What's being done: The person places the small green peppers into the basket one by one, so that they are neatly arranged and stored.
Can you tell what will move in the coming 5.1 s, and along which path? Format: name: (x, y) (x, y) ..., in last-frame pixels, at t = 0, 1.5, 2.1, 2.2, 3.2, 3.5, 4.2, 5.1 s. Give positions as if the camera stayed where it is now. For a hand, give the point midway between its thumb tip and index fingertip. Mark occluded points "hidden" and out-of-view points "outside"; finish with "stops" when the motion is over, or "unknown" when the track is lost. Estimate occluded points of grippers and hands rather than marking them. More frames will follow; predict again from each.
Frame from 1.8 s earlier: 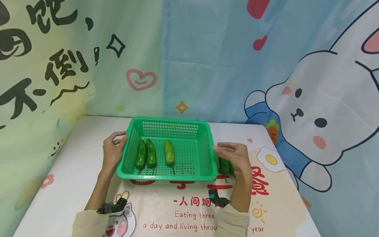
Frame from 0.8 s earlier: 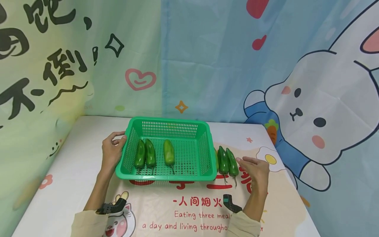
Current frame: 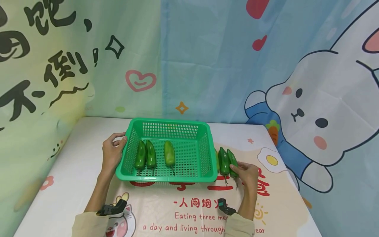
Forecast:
dark green pepper: (233, 163) (233, 158) (228, 154) (228, 153) (214, 147) (209, 146) (191, 145) (180, 154)
right hand: (238, 163) (239, 156) (235, 150) (234, 150) (221, 146) (216, 146) (199, 144) (188, 153)

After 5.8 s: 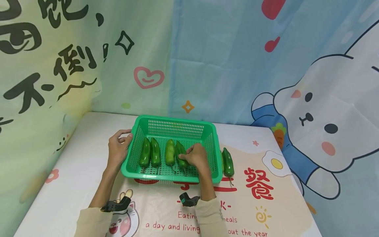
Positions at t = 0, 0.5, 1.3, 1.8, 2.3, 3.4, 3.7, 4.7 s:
right hand: (188, 154) (188, 154) (181, 151) (179, 152) (183, 151) (218, 145) (227, 147) (239, 162)

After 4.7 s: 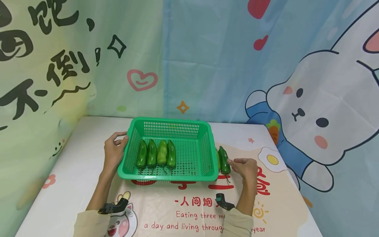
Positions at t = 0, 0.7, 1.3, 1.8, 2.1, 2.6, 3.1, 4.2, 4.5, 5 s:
dark green pepper: (224, 161) (224, 161) (224, 161) (224, 160) (224, 160) (227, 158) (228, 157) (230, 154) (228, 153) (225, 152)
right hand: (235, 160) (230, 161) (229, 160) (230, 160) (230, 159) (231, 158) (233, 157) (235, 152) (234, 151) (231, 150)

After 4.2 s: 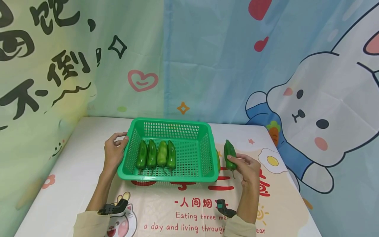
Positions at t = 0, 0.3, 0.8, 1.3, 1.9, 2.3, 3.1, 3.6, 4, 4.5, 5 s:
dark green pepper: (230, 155) (229, 154) (226, 153) (222, 153) (216, 152) (212, 152) (210, 152) (208, 152) (206, 150) (198, 149) (190, 149)
right hand: (235, 153) (234, 152) (231, 151) (228, 151) (222, 150) (218, 150) (216, 151) (215, 151) (212, 150) (204, 148) (196, 150)

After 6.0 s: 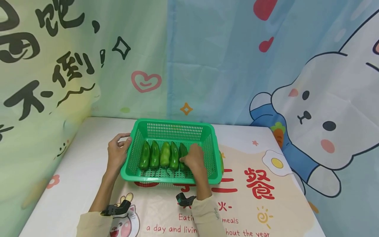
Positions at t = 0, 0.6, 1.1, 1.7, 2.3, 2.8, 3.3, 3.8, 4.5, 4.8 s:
light green pepper: (222, 162) (222, 162) (222, 162) (222, 162) (222, 162) (222, 160) (226, 158) (231, 152) (220, 150) (219, 147)
right hand: (189, 155) (190, 156) (202, 151) (234, 148) (227, 160) (227, 160) (232, 157) (237, 149) (227, 148) (226, 146)

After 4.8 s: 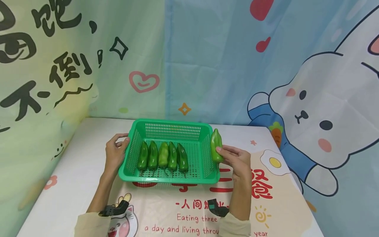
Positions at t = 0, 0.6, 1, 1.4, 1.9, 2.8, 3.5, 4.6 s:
light green pepper: (216, 147) (212, 147) (209, 147) (206, 147) (201, 147) (197, 150) (194, 152) (190, 158)
right hand: (224, 146) (219, 145) (217, 146) (213, 146) (209, 146) (204, 148) (200, 151) (197, 156)

